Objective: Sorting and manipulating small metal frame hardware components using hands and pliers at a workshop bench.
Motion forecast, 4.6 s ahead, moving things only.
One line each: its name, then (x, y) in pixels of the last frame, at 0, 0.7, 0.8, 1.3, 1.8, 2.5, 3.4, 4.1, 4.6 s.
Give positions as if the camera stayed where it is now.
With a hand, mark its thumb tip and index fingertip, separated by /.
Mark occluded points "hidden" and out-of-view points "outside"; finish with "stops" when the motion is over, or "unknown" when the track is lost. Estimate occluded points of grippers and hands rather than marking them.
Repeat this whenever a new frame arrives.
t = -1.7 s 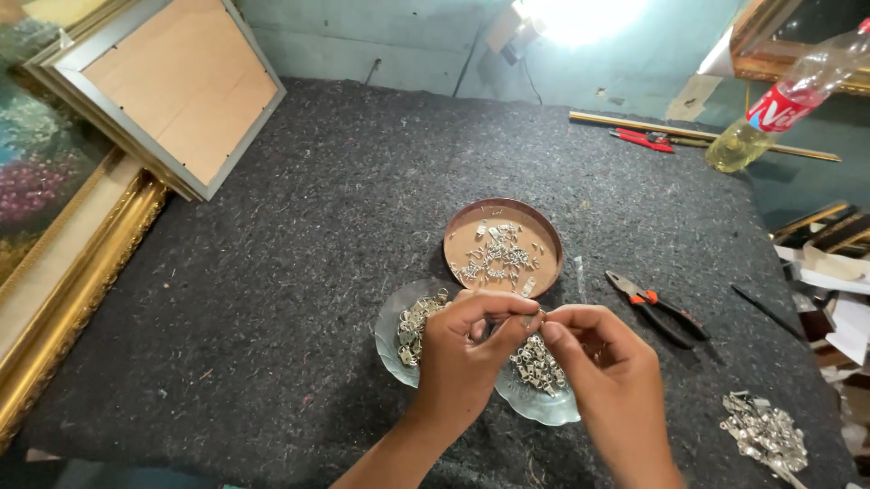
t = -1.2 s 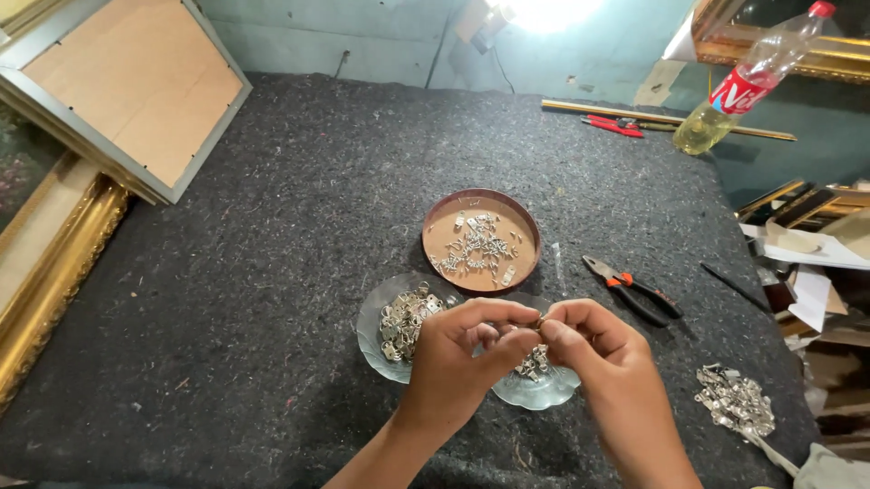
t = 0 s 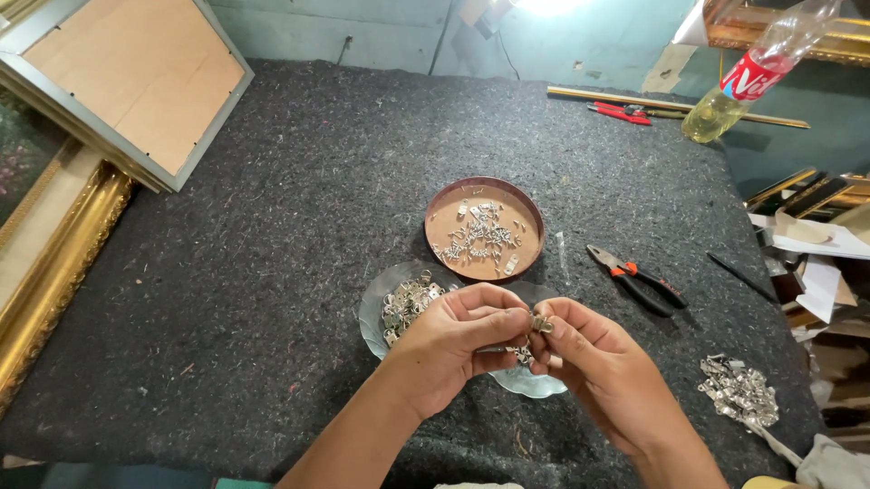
small metal D-ring hanger: (541, 323) (530, 317) (532, 316) (537, 306) (541, 309) (549, 334) (550, 341) (565, 356) (558, 305)
left hand: (523, 315)/(524, 314) (520, 310)/(512, 310) (525, 310)/(515, 310) (522, 299)/(512, 283) (531, 333)/(533, 296) (542, 329)/(536, 320) (547, 328)/(543, 321) (554, 348)/(555, 353) (536, 298)/(544, 305)
right hand: (550, 320)/(533, 327) (542, 318)/(541, 337) (542, 318)/(543, 340) (559, 316)/(541, 316) (555, 318)/(549, 317) (577, 334)/(571, 331) (557, 338)/(570, 344) (566, 365)/(579, 356) (567, 306)/(580, 304)

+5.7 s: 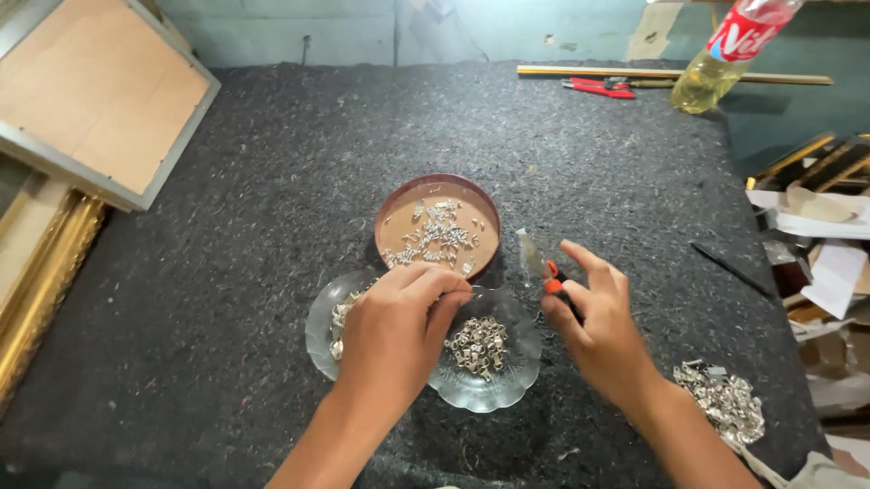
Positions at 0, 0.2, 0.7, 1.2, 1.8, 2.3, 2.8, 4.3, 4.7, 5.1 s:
pliers with orange and black handles: (552, 280) (522, 315) (501, 360) (499, 394) (441, 417) (496, 455) (527, 421) (582, 252) stops
small metal D-ring hanger: (477, 289) (464, 300) (441, 339) (423, 354) (397, 339) (491, 388) (516, 364) hidden hidden hidden
left hand: (458, 293)/(465, 296) (451, 300)/(453, 303) (413, 338)/(421, 348) (383, 353)/(400, 363) (352, 344)/(360, 351) (391, 342)/(409, 340) (394, 324)/(416, 327) (394, 260)/(396, 262) (388, 261)/(383, 246) (393, 251)/(388, 233)
right hand: (549, 299)/(543, 309) (517, 346)/(540, 339) (493, 386)/(515, 376) (479, 422)/(507, 408) (420, 436)/(440, 424) (482, 458)/outside (514, 434)/(531, 483) (577, 268)/(588, 266) stops

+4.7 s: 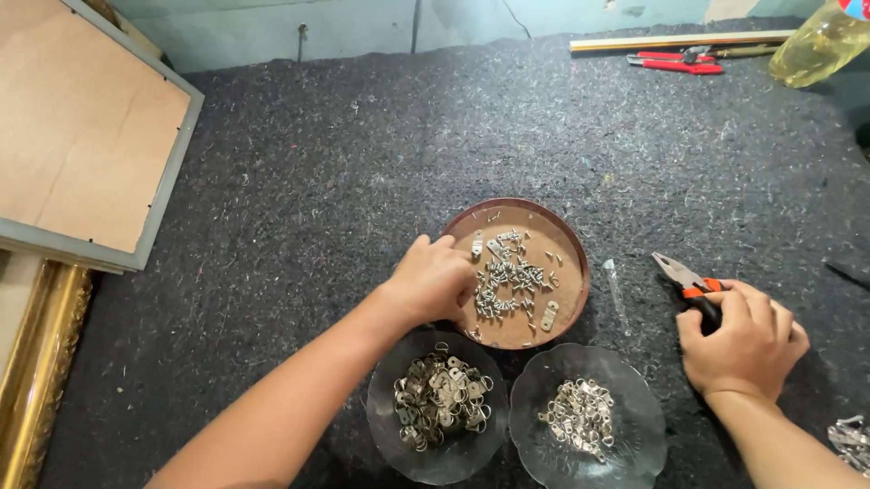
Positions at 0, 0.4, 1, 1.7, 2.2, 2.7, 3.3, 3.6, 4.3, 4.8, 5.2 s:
pliers with orange and black handles: (701, 291) (700, 292) (699, 291) (699, 291) (697, 290) (698, 290) (699, 290) (697, 290) (697, 288) (701, 295) (690, 308)
small metal hanger plate: (549, 315) (549, 315) (549, 315) (549, 315) (549, 315) (537, 321) hidden hidden hidden (506, 363) (566, 446)
left hand: (461, 324)/(455, 308) (468, 313)/(461, 291) (455, 322)/(455, 294) (511, 292)/(515, 285) (549, 305)/(528, 311) (544, 307)/(529, 312) (516, 278)/(512, 286) (442, 284)/(443, 301) (489, 282)/(477, 285) (501, 359)/(514, 370) (559, 471)/(561, 463)
right hand: (699, 312)/(710, 307) (697, 314)/(709, 311) (694, 313)/(704, 310) (692, 313)/(701, 310) (694, 312)/(701, 309) (693, 312)/(701, 308) (694, 313)/(702, 311) (692, 313)/(702, 310) (694, 310)/(706, 305) (700, 318)/(727, 311) (664, 329)/(678, 311)

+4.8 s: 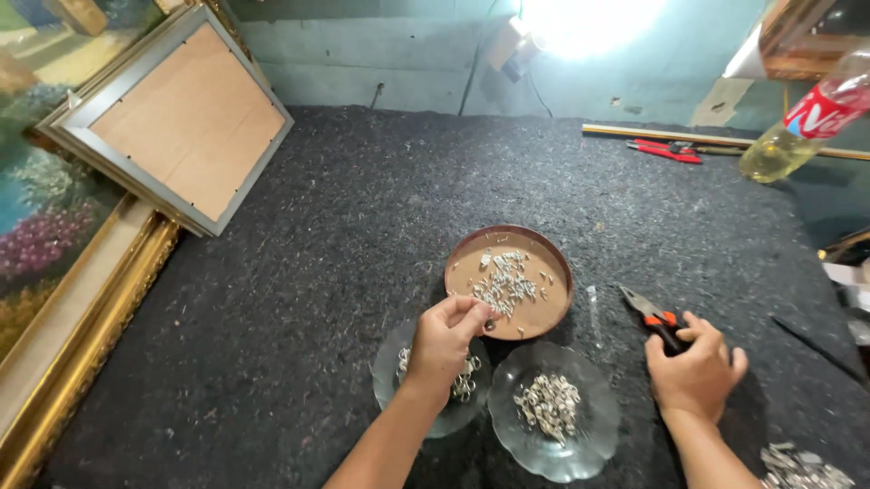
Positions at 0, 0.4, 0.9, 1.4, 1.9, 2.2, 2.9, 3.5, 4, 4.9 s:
small metal hanger plate: (489, 322) (516, 382) (519, 449) (516, 476) outside (504, 483) (519, 443) (522, 435) stops
left hand: (485, 305)/(493, 317) (510, 353)/(514, 358) (509, 437)/(510, 439) (498, 440)/(510, 449) (488, 447)/(487, 463) (495, 439)/(494, 448) (532, 452)/(525, 412) (522, 423)/(515, 438) (522, 426)/(503, 445) (534, 436)/(515, 437)
right hand: (659, 340)/(681, 337) (625, 340)/(638, 328) (536, 446)/(534, 462) (542, 488)/(541, 480) outside (525, 486)/outside (529, 445)/(540, 456) (542, 440)/(539, 435) (565, 420)/(558, 454) (552, 426)/(548, 454)

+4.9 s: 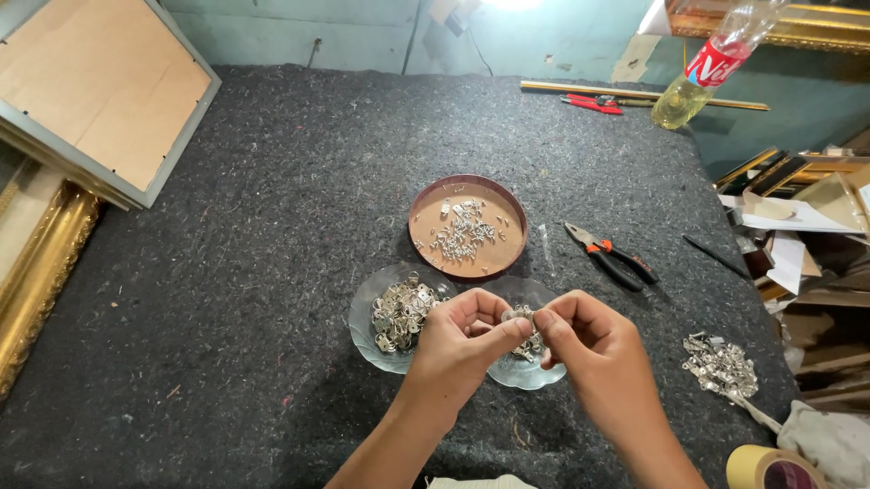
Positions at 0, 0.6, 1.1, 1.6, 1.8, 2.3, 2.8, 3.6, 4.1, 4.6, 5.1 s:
pliers with orange and black handles: (604, 251) (604, 251) (604, 251) (604, 251) (604, 251) (604, 251) (604, 251) (604, 251) (611, 247) (614, 248) (613, 288)
small metal hanger plate: (526, 316) (523, 324) (530, 303) (542, 308) (546, 309) (534, 303) (538, 306) (529, 297) (526, 300) (513, 295) (561, 279)
left hand: (530, 322)/(512, 328) (520, 328)/(500, 325) (528, 314)/(528, 302) (543, 333)/(533, 305) (548, 329)/(536, 310) (528, 307)/(527, 313) (529, 315)/(529, 310) (518, 295)/(525, 305) (522, 306)/(527, 301) (504, 299)/(508, 294) (548, 277)/(552, 275)
right hand: (543, 313)/(541, 338) (552, 319)/(533, 333) (547, 306)/(543, 313) (563, 306)/(555, 319) (568, 308)/(561, 319) (550, 313)/(539, 323) (548, 316)/(541, 325) (526, 314)/(533, 334) (611, 286)/(620, 263) (606, 255)/(612, 279) (611, 313)/(614, 303)

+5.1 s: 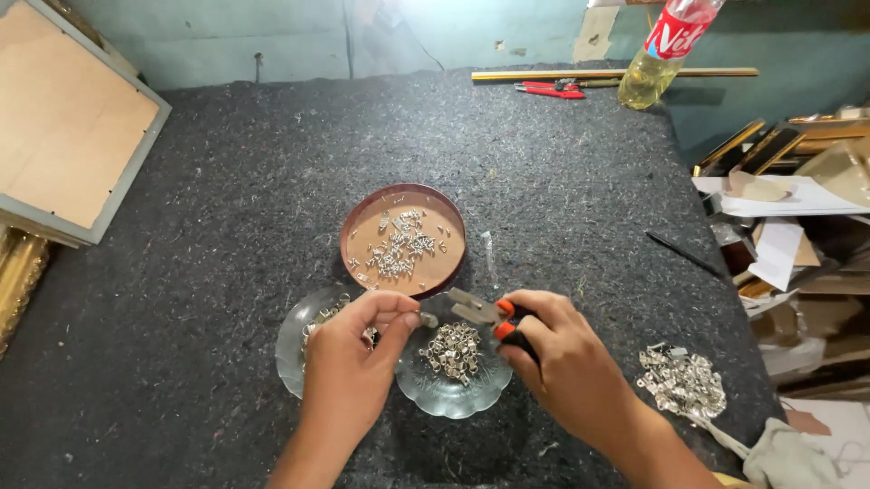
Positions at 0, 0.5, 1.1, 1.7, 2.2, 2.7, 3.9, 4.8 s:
pliers with orange and black handles: (506, 319) (460, 378) (414, 419) (492, 356) (562, 269) (588, 279) (525, 248) (504, 229)
small metal hanger plate: (428, 319) (402, 342) (359, 363) (477, 308) hidden hidden hidden hidden
left hand: (411, 318)/(419, 315) (364, 352)/(380, 346) (312, 372)/(334, 359) (267, 363)/(289, 352) (296, 361)/(317, 351) (376, 325)/(388, 324) (349, 285)/(355, 281) (365, 213)/(371, 212)
right hand: (502, 348)/(511, 335) (461, 404)/(475, 379) (414, 434)/(443, 433) (494, 369)/(508, 354) (573, 271)/(565, 289) (594, 285)/(591, 296) (532, 246)/(547, 250) (499, 221)/(506, 209)

